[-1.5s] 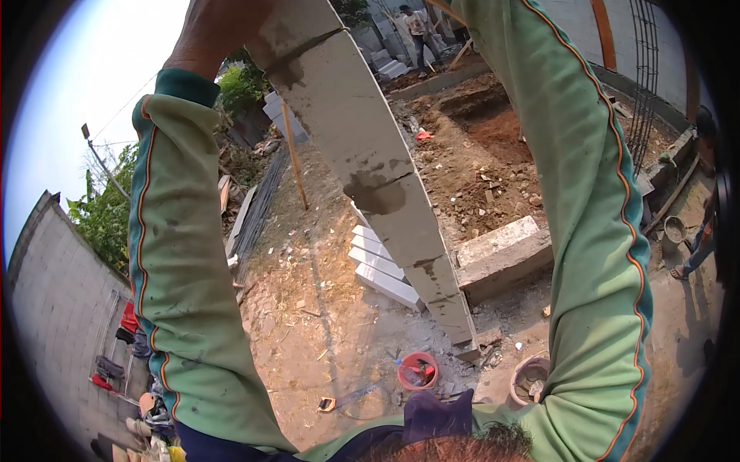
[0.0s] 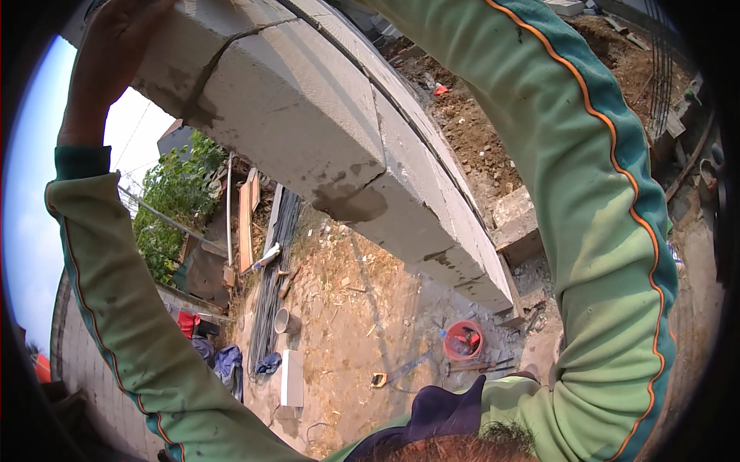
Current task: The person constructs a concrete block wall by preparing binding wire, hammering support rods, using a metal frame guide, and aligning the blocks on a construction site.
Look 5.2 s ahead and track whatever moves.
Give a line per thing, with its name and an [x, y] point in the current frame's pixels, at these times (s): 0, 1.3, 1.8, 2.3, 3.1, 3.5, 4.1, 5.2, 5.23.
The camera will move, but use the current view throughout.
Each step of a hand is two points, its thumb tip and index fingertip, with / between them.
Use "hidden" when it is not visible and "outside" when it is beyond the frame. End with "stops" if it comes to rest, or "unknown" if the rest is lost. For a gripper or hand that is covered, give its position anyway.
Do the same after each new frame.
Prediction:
bundle of thin binding wire: [423, 381] [423, 381] [423, 381] [423, 381] [429, 382] [428, 383] [426, 390] [393, 394] [393, 394]
right hand: outside [495, 325]/[494, 318] [552, 443]/[549, 444] [479, 404]/[479, 406] [441, 373]/[441, 374] [448, 372]/[448, 374] [448, 373]/[448, 374] [425, 396]/[426, 399] [424, 396]/[424, 399]

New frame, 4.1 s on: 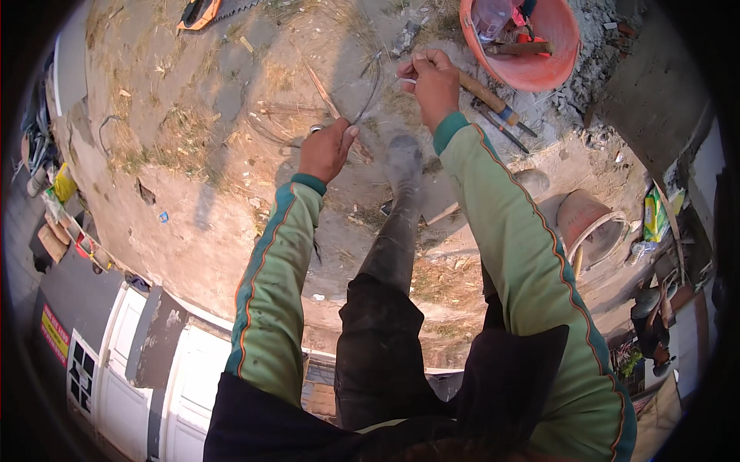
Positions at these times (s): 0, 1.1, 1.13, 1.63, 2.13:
bundle of thin binding wire: [350, 124] outside outside outside [253, 437]
left hand: [355, 129]/[346, 132] [342, 298]/[360, 281] [344, 302]/[362, 285] [353, 316]/[368, 305] [302, 274]/[307, 264]
right hand: [411, 57]/[407, 60] [387, 246]/[374, 237] [382, 252]/[369, 246] [370, 305]/[376, 303] unknown

